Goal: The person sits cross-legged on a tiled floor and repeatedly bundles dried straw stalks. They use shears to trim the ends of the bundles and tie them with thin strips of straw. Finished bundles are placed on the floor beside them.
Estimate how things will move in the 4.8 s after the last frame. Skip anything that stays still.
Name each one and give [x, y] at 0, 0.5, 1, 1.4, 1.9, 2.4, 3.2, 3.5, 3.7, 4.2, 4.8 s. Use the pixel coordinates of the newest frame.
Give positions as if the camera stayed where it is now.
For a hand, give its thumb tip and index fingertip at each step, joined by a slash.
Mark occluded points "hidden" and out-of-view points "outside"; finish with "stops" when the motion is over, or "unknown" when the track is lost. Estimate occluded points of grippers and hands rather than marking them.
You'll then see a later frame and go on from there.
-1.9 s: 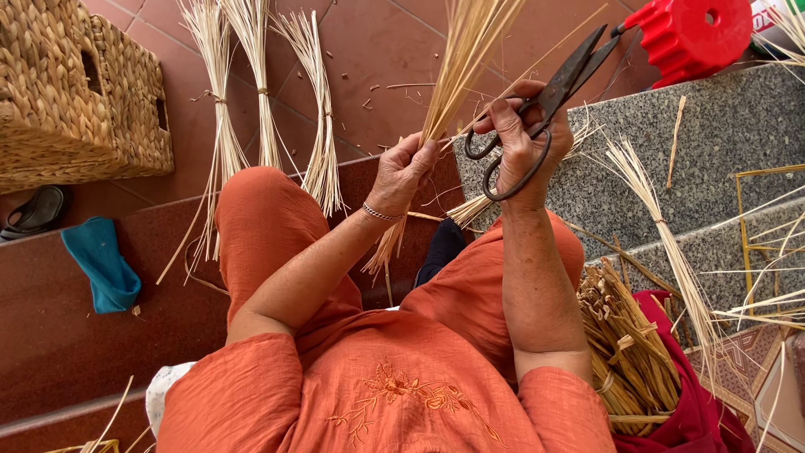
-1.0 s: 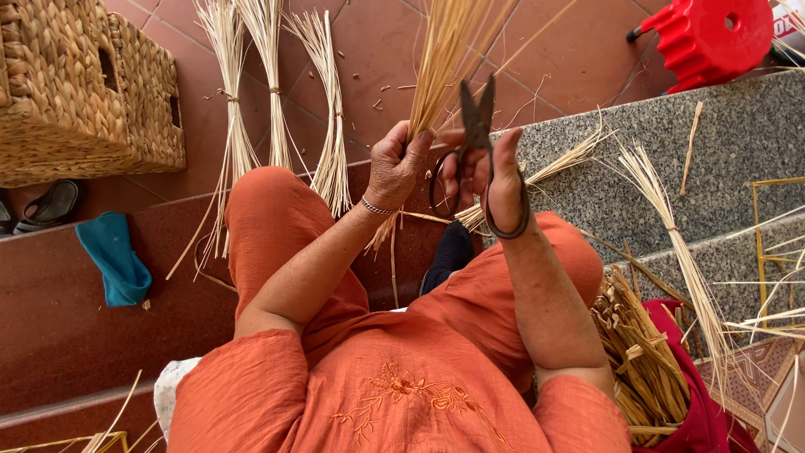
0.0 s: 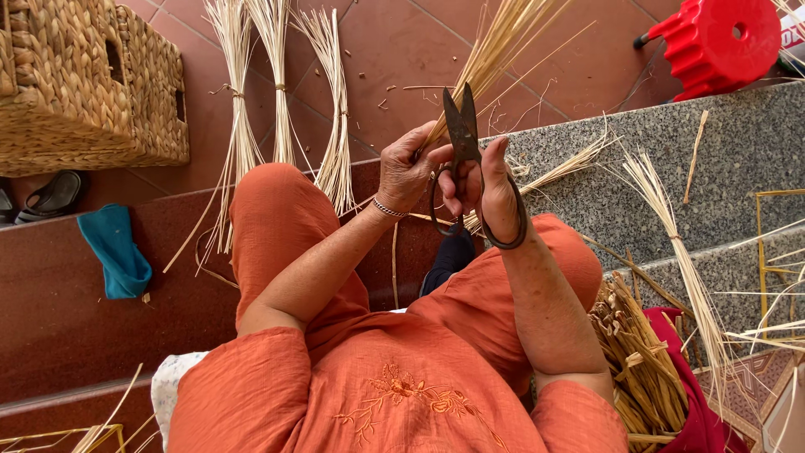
large black metal shears: [468, 161] [471, 160] [490, 155] [487, 162] [531, 183] [591, 229] hidden hidden hidden hidden hidden
tied bundle of straw stalks: [443, 126] [447, 123] [402, 123] [395, 129] [386, 162] [335, 136] [347, 99] [385, 97] [381, 96] [421, 81] [428, 104]
left hand: [439, 145]/[439, 120] [438, 142]/[441, 120] [412, 112]/[414, 102] [408, 134]/[406, 112] [403, 164]/[401, 160] [372, 172]/[377, 166] [329, 63]/[358, 73] [369, 68]/[396, 44] [359, 61]/[395, 39] [391, 75]/[406, 68] [423, 110]/[429, 90]
right hand: [510, 140]/[434, 158] [505, 134]/[442, 160] [475, 140]/[469, 145] [468, 161]/[470, 168] [514, 158]/[510, 157] [596, 199]/[599, 199] [567, 196]/[564, 197] [492, 75]/[484, 49] [387, 125]/[397, 90] [425, 90]/[438, 93] [424, 127]/[419, 96]

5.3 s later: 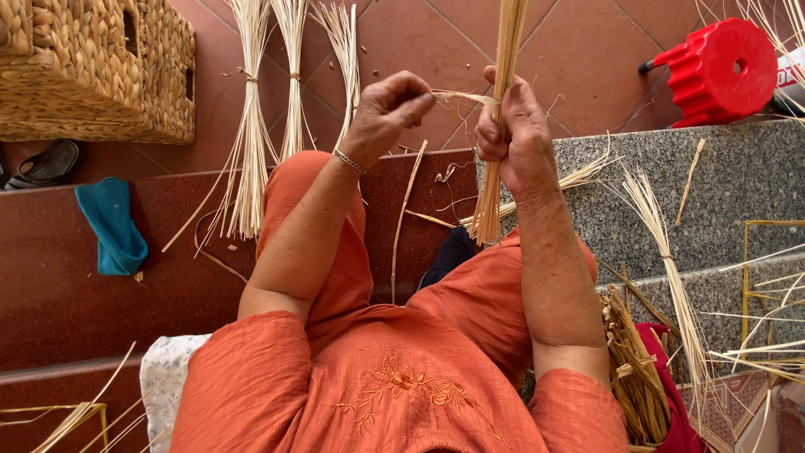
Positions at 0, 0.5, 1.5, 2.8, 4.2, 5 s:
tied bundle of straw stalks: [499, 106] [506, 107] [464, 103] [480, 114] [461, 127] [452, 121]
left hand: [430, 96]/[430, 99] [402, 69]/[396, 78] [433, 92]/[449, 105] [457, 114]/[447, 114] [434, 122]/[424, 132] [424, 131]/[421, 128]
right hand: [517, 89]/[489, 75] [518, 89]/[487, 76] [460, 112]/[452, 81] [480, 103]/[466, 108] [447, 130]/[451, 120] [439, 123]/[438, 116]

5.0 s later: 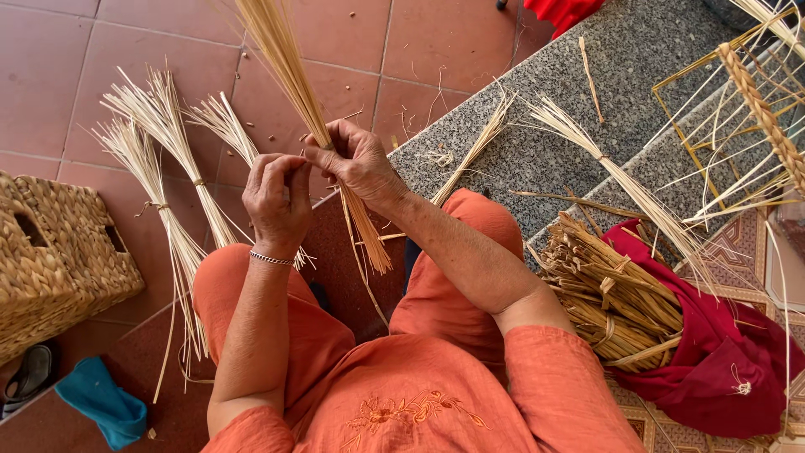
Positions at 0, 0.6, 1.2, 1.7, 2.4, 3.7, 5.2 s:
tied bundle of straw stalks: [323, 141] [323, 127] [335, 129] [328, 125] [295, 138] [270, 150] [266, 92]
left hand: [306, 162]/[299, 162] [313, 127]/[308, 134] [342, 156]/[334, 154] [329, 132]/[324, 148] [228, 117]/[220, 87] [237, 144]/[250, 102] [275, 114]/[303, 85]
right hand: [312, 149]/[312, 144] [327, 131]/[314, 128] [337, 124]/[327, 116] [332, 122]/[315, 124] [327, 141]/[317, 134] [247, 135]/[239, 90] [315, 120]/[315, 77]

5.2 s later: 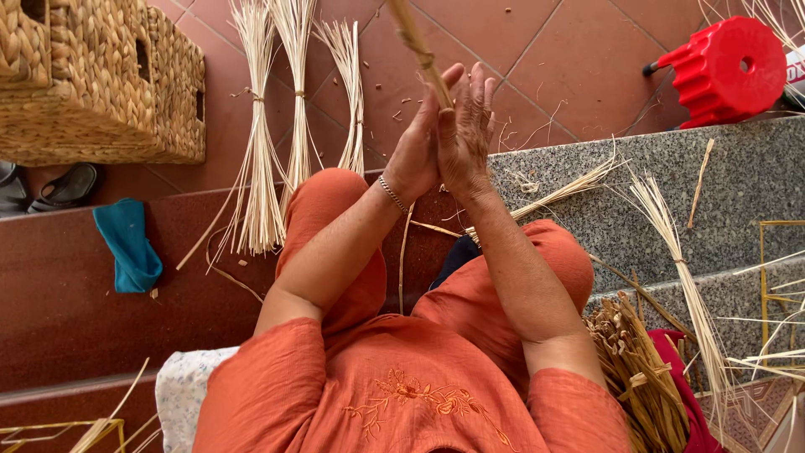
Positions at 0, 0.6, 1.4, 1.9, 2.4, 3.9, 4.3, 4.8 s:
tied bundle of straw stalks: [428, 65] [424, 80] [397, 101] [413, 103] [342, 138] [358, 135] stops
tied bundle of straw stalks: [545, 201] [545, 201] [545, 201] [545, 201] [545, 201] [551, 198] [546, 179] [576, 191]
left hand: [426, 90]/[457, 73] [416, 100]/[455, 89] [379, 74]/[403, 77] [426, 99]/[432, 98] [346, 154]/[349, 162] [414, 197]/[411, 184] [480, 200]/[484, 177] [477, 205]/[477, 203]
right hand: [455, 112]/[470, 70] [440, 106]/[461, 68] [549, 110]/[508, 95] [530, 99]/[501, 98] [528, 132]/[515, 141] [538, 194]/[541, 195] [526, 186]/[532, 176] [546, 206]/[556, 193]

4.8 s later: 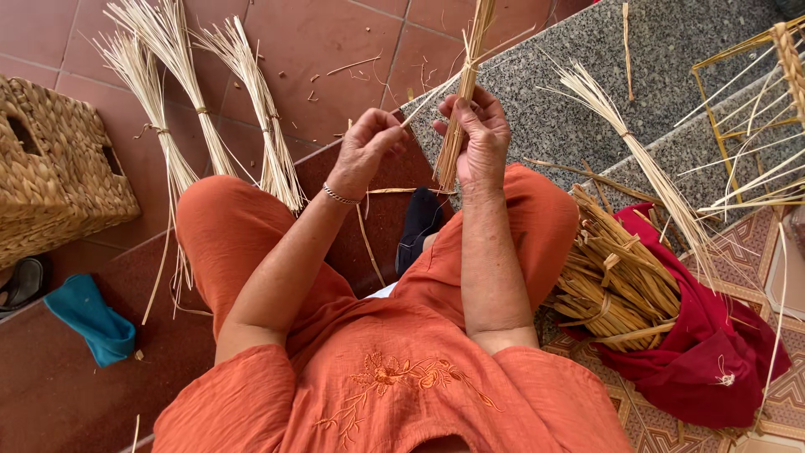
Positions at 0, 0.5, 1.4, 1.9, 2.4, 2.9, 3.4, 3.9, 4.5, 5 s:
tied bundle of straw stalks: [470, 68] [497, 84] [316, 59] [297, 59] [297, 54] [285, 47] [297, 45] stops
left hand: [397, 130]/[397, 128] [360, 150]/[353, 132] [304, 51]/[319, 50] [280, 51]/[290, 47] [287, 51]/[302, 48] [282, 50]/[295, 42] [304, 58]/[322, 47] [298, 57]/[314, 44] [293, 53]/[304, 49] [303, 57]/[311, 50]
right hand: [461, 103]/[467, 87] [497, 93]/[497, 77] [421, 145]/[412, 150] [467, 104]/[458, 101] [424, 113]/[424, 124] [439, 85]/[476, 52] [389, 96]/[389, 103] [415, 106]/[411, 116] [403, 120]/[418, 130] [409, 115]/[419, 124]

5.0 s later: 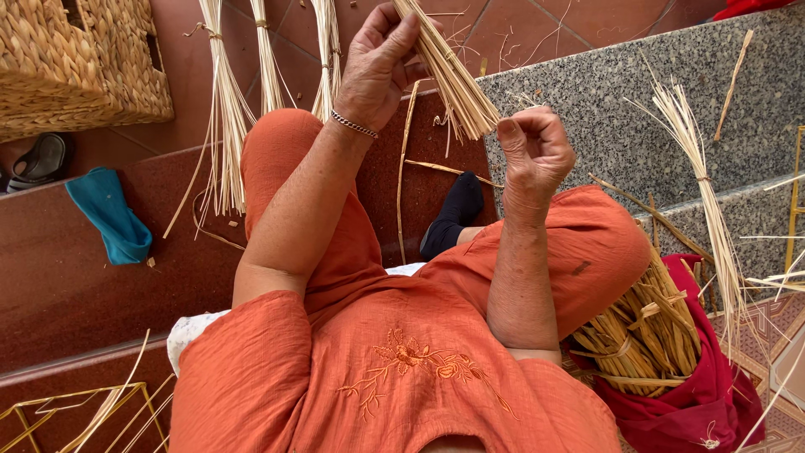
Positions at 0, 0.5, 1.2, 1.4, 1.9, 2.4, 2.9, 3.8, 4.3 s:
tied bundle of straw stalks: [413, 18] [411, 15] [409, 12] [401, 11] [402, 11] [400, 9] [399, 13] [380, 16] [324, 25]
left hand: [404, 21]/[414, 14] [409, 24]/[421, 6] [413, 30]/[424, 8] [418, 34]/[419, 7] [424, 42]/[429, 12] [422, 44]/[427, 13] [423, 42]/[423, 23] [419, 45]/[403, 22] [362, 38]/[351, 21]
right hand: [503, 123]/[508, 134] [498, 123]/[503, 125] [497, 125]/[501, 124] [484, 127]/[489, 127] [494, 124]/[496, 116] [502, 127]/[496, 128] [523, 121]/[519, 126] [615, 150]/[611, 148] [611, 238]/[611, 238]

